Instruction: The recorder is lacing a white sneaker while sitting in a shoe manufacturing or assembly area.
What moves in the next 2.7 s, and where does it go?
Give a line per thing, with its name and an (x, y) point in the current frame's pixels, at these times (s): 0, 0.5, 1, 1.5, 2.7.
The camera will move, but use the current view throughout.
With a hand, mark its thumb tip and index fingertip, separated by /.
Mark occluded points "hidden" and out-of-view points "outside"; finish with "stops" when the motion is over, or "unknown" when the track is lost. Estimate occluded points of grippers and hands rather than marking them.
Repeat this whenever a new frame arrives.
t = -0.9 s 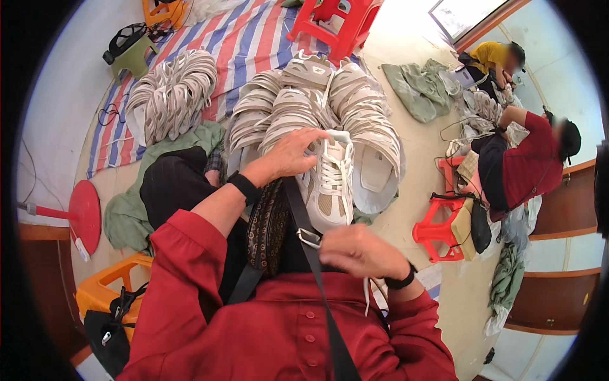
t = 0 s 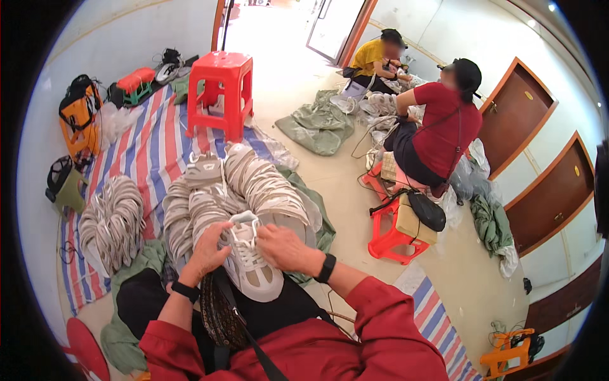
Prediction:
white shoelace: (251, 251) (266, 252) (288, 265) (268, 288) (252, 236)
right hand: (265, 251)/(264, 246) (302, 288)/(302, 282) (339, 323)/(332, 318) (318, 338)/(304, 334) (257, 242)/(260, 236)

